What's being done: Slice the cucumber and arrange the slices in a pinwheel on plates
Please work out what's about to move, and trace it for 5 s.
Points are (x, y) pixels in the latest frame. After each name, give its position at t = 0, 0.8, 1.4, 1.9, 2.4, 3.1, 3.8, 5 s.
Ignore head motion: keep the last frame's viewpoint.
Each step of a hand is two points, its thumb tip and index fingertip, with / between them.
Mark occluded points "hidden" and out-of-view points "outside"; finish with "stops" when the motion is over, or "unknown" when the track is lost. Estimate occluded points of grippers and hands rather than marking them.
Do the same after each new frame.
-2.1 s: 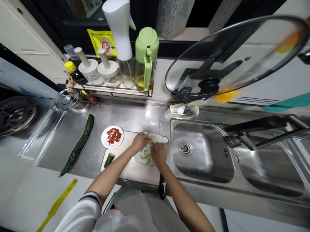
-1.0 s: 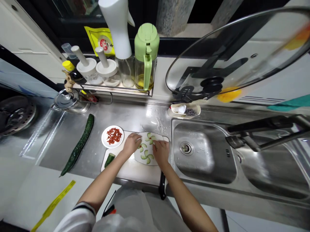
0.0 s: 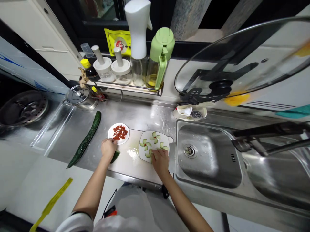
left hand: (115, 141)/(114, 142) (123, 146)/(124, 148) (162, 151)/(161, 152) (162, 150)/(162, 151) (161, 150)/(161, 151) (147, 150)/(148, 149) (122, 140)/(123, 142) (145, 154)/(147, 154)
right hand: (154, 154)/(151, 151) (158, 157)/(156, 155) (167, 157)/(165, 155) (167, 155)/(165, 151) (166, 154)/(164, 149) (168, 156)/(166, 152) (161, 157)/(159, 154) (159, 159)/(157, 156)

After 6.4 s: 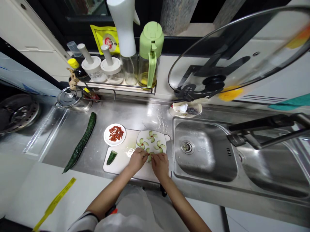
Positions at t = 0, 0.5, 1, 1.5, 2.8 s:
left hand: (146, 155)/(148, 155) (137, 150)/(138, 147) (140, 153)/(138, 153) (141, 153)/(137, 154) (135, 157)/(132, 157)
right hand: (153, 158)/(151, 155) (162, 157)/(161, 152) (165, 155)/(165, 151) (164, 152)/(164, 151) (159, 158)/(164, 150)

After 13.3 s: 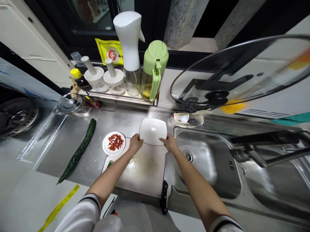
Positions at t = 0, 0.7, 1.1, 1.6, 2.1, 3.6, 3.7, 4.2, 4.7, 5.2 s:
short cut cucumber piece: (110, 164) (110, 164) (110, 166) (118, 164) (144, 166) stops
black-handled kitchen knife: (167, 180) (167, 180) (167, 176) (169, 178) (156, 174) (151, 179) (151, 179) (151, 178) (152, 178) (150, 176)
left hand: (142, 140)/(140, 140) (137, 146)/(135, 140) (114, 167)/(108, 163) (120, 167)/(118, 161) (146, 170)/(146, 162) (144, 173)/(145, 169) stops
right hand: (161, 139)/(165, 138) (164, 148)/(169, 147) (161, 185)/(165, 181) (166, 186)/(168, 181) (161, 193)/(159, 187) (168, 200)/(158, 187) (168, 200)/(158, 187) (168, 200)/(158, 187) (168, 199)/(158, 188) (167, 194)/(157, 186)

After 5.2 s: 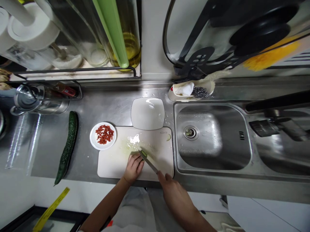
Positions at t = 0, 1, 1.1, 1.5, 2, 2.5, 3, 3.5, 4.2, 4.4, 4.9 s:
black-handled kitchen knife: (150, 164) (148, 161) (147, 160) (146, 157) (143, 155) (150, 164) (153, 169) (153, 169) (151, 166) (151, 165) (148, 162)
right hand: (169, 183)/(157, 174) (163, 178)/(156, 171) (162, 176)/(155, 171) (159, 172)/(154, 167) (157, 168)/(151, 165) (167, 182)/(158, 173) (174, 192)/(162, 180) (173, 190)/(162, 180) (169, 186)/(160, 179) (168, 184)/(159, 178) (166, 180)/(157, 174)

